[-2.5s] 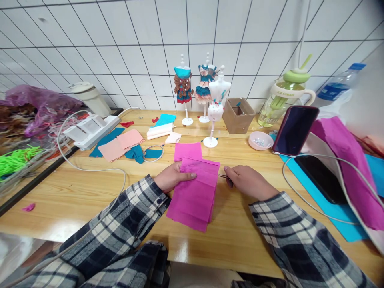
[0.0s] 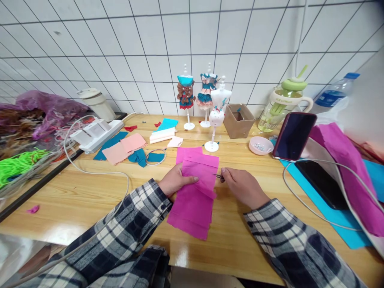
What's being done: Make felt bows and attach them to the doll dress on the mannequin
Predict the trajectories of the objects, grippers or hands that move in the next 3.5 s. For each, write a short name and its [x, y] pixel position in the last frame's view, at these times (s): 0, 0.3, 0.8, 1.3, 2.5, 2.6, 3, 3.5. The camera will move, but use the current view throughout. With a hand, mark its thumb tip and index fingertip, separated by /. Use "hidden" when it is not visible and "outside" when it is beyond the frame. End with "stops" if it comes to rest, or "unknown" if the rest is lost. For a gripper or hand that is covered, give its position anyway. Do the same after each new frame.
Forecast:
small dark scissors: [219, 176] [217, 177] [215, 177] [214, 178] [212, 177] stops
right hand: [223, 169]/[224, 181] [221, 170]/[221, 182] [218, 173]/[218, 183] [218, 173]/[219, 183] [216, 173]/[223, 157] [215, 173]/[225, 156] [215, 173]/[223, 157] [215, 173]/[221, 159]

